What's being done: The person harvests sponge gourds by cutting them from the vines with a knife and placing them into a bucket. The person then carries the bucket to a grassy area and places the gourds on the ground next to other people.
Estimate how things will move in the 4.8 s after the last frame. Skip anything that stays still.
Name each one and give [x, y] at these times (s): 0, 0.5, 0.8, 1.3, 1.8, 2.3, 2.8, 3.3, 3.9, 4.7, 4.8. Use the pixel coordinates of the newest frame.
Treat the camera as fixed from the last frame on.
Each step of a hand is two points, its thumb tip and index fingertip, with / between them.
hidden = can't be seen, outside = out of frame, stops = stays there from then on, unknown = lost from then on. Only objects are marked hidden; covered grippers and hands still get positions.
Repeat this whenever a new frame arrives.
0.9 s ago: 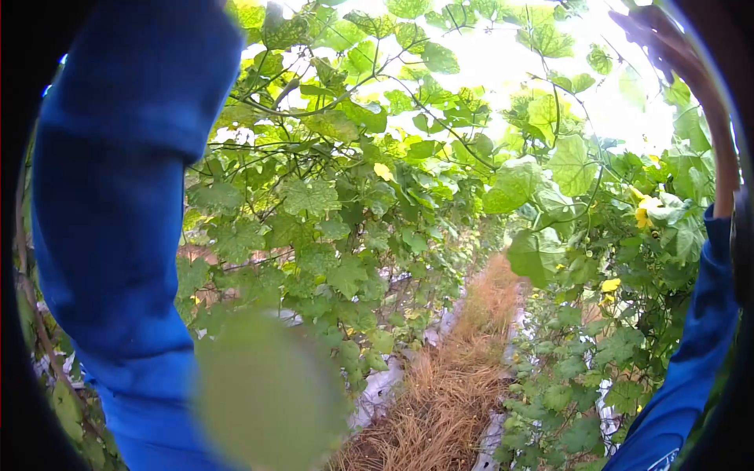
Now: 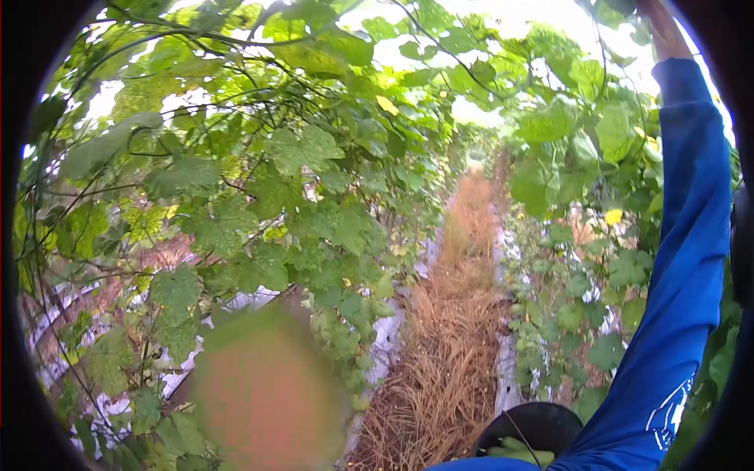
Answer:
red-handled knife: hidden hidden hidden hidden hidden hidden [405, 324] [431, 268] hidden hidden hidden
black bucket of gourds: [528, 436] [482, 416] [443, 396] outside [510, 444] [520, 380] [511, 332] [509, 286] [514, 251] [506, 226] [505, 226]

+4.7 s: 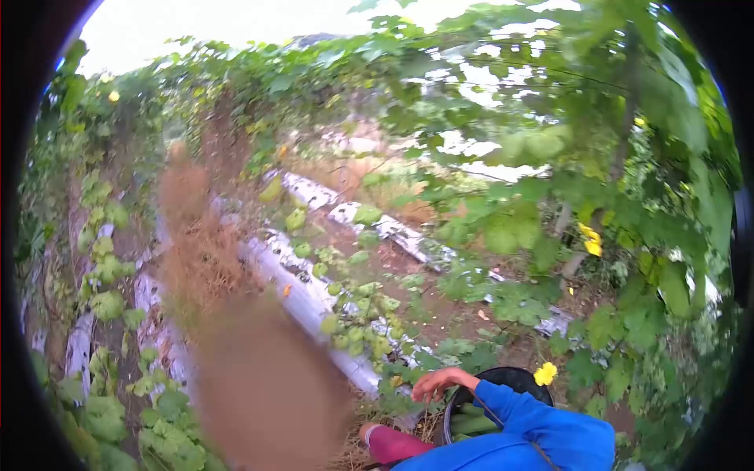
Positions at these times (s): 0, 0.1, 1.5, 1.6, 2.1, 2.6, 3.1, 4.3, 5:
red-handled knife: hidden hidden [160, 299] [164, 294] [166, 250] [171, 220] [175, 199] [169, 200] [157, 184]
black bucket of gourds: [489, 410] [466, 400] [236, 247] [238, 243] [245, 215] [238, 200] [224, 189] [209, 175] [193, 171]
right hand: [422, 391]/[413, 396] [399, 380]/[393, 385] [227, 242]/[230, 248] [229, 239]/[231, 245] [239, 207]/[239, 213] [223, 200]/[223, 205] [216, 188]/[216, 194] [200, 177]/[200, 181] [185, 173]/[185, 178]

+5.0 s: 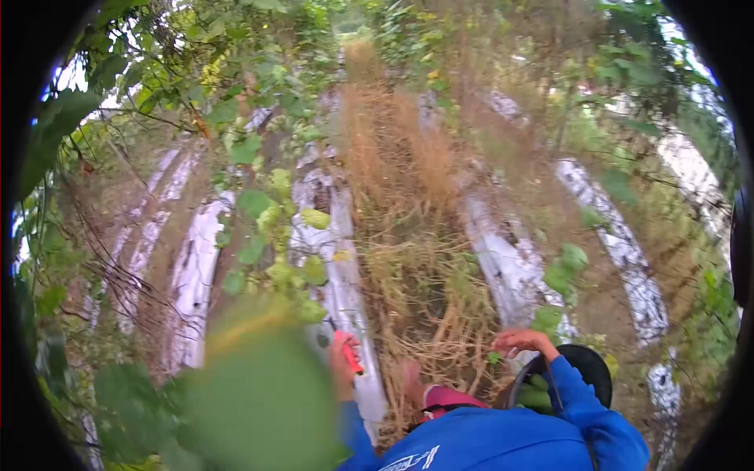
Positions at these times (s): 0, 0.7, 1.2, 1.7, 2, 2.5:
red-handled knife: [348, 352] [329, 281] [361, 186] [369, 141] [365, 129] [358, 116]
black bucket of gourds: [554, 384] [510, 269] [492, 188] [470, 145] [457, 120] [435, 100]
left hand: [345, 338]/[351, 339] [330, 270]/[334, 274] [362, 178]/[364, 182] [370, 135]/[372, 138] [364, 124]/[365, 127] [357, 113]/[359, 114]
right hand: [506, 343]/[495, 346] [439, 241]/[435, 251] [457, 168]/[456, 174] [440, 137]/[438, 144] [436, 114]/[435, 121] [411, 101]/[410, 108]

